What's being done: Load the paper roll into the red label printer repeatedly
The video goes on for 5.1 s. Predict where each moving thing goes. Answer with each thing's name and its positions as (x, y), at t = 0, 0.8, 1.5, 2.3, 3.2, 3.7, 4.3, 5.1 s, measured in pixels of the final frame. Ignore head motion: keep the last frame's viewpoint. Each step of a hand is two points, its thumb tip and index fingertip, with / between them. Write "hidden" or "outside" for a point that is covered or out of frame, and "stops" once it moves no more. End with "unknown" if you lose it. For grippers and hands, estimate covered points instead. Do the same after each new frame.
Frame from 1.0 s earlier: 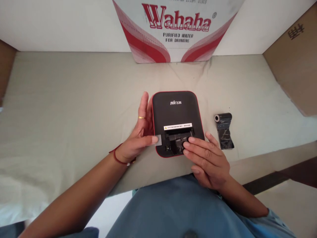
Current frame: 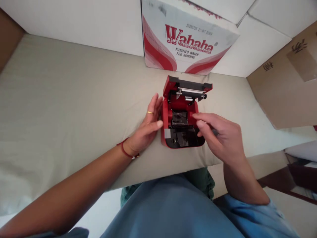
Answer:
black paper roll with white core: (179, 119) (180, 117) (204, 141) stops
black paper roll with white core: (219, 127) (219, 127) (219, 127) (229, 142) (185, 134) stops
left hand: (163, 124)/(161, 96) (155, 121)/(153, 124) unknown
right hand: (197, 124)/(188, 121) (186, 120)/(181, 115) (215, 121)/(211, 116) (227, 152)/(207, 138) (194, 108)/(189, 110) (221, 87)/(196, 90) (207, 124)/(189, 125) (186, 139)/(182, 122)

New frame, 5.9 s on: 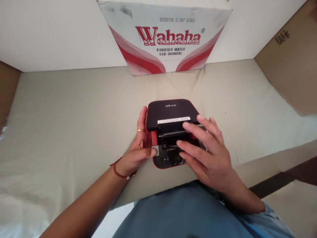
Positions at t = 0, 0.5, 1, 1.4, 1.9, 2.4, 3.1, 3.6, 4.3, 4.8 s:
black paper roll with white core: (193, 162) (193, 162) (193, 162) (193, 162) (193, 162) (218, 160) (172, 120) (170, 127) stops
black paper roll with white core: (173, 151) (173, 151) (174, 125) (183, 129) (216, 131) stops
left hand: (170, 151)/(148, 105) (158, 155)/(146, 107) (159, 152)/(151, 107) (159, 151)/(155, 109) (157, 149)/(156, 107) (158, 150)/(156, 108) (165, 164)/(167, 151) (172, 165)/(187, 163) (171, 162)/(181, 166) (170, 167)/(180, 166)
right hand: (182, 153)/(171, 145) (186, 128)/(180, 129) (182, 123)/(178, 121) (189, 134)/(183, 124) (216, 122)/(213, 118) (226, 152)/(216, 147) (179, 120)/(174, 113) (185, 121)/(180, 123) (199, 106)/(176, 111) (190, 137)/(175, 135)

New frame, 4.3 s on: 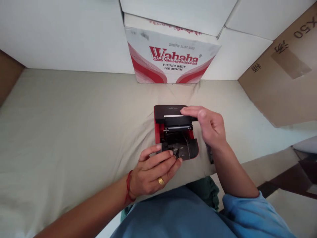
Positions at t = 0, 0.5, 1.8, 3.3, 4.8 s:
black paper roll with white core: (211, 155) (211, 155) hidden (210, 133) (178, 148)
left hand: (172, 160)/(180, 164) (171, 164)/(180, 163) (161, 150)/(154, 110) (160, 147)/(159, 111) (161, 148)/(157, 110)
right hand: (200, 108)/(179, 114) (189, 137)/(176, 135) (188, 134)/(179, 134) (212, 134)/(206, 129) (186, 165)/(176, 160)

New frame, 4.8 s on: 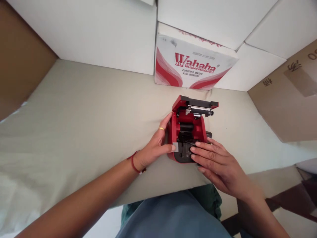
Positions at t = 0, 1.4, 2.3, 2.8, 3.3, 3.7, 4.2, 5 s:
left hand: (178, 148)/(175, 111) (191, 165)/(212, 163) (179, 150)/(172, 106) (179, 150)/(175, 109) (179, 151)/(176, 111) stops
right hand: (200, 167)/(190, 162) (202, 142)/(191, 137) (201, 173)/(196, 158) (213, 140)/(201, 137) (194, 131)/(191, 125) (193, 131)/(190, 130) (196, 130)/(188, 126) (195, 129)/(188, 121)

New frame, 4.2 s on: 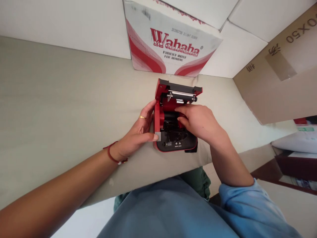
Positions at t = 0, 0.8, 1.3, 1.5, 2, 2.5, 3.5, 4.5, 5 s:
black paper roll with white core: (192, 149) (192, 149) (192, 149) (192, 149) (192, 149) (196, 127) (172, 122) (176, 139) (176, 139)
black paper roll with white core: (171, 118) (172, 117) (173, 115) (174, 117) (210, 125) (212, 124) stops
left hand: (160, 139)/(159, 100) (160, 139)/(159, 99) (161, 139)/(159, 100) (161, 139)/(159, 99) (160, 138)/(160, 100) (160, 138)/(160, 100) (160, 139)/(160, 100) (168, 150)/(180, 147) (166, 150)/(183, 150)
right hand: (181, 118)/(174, 114) (180, 118)/(174, 110) (179, 119)/(175, 112) (182, 122)/(176, 115) (210, 126)/(209, 122) (195, 129)/(189, 126) (174, 117)/(167, 108) (221, 102)/(213, 87) (199, 125)/(183, 124)

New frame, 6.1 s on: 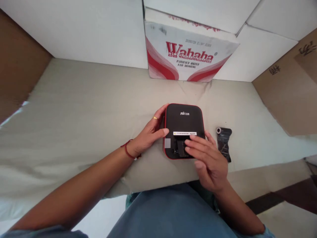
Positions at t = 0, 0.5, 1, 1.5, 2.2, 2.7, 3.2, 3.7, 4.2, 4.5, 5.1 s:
black paper roll with white core: (183, 147) (183, 147) (183, 147) (182, 127) (232, 145) (201, 162) stops
black paper roll with white core: (224, 136) (224, 136) (224, 136) (224, 136) (224, 136) (224, 133) (279, 170) (184, 120) (180, 126) stops
left hand: (168, 132)/(170, 104) (170, 147)/(164, 103) (169, 145)/(165, 103) (170, 145)/(169, 104) unknown
right hand: (194, 158)/(182, 149) (195, 170)/(187, 156) (213, 141)/(203, 129) (189, 125)/(185, 123) (228, 146)/(223, 141) (225, 130)/(223, 127) (272, 169)/(256, 159) (189, 124)/(183, 114) (196, 122)/(191, 119) (225, 95)/(217, 87) (209, 135)/(195, 133)

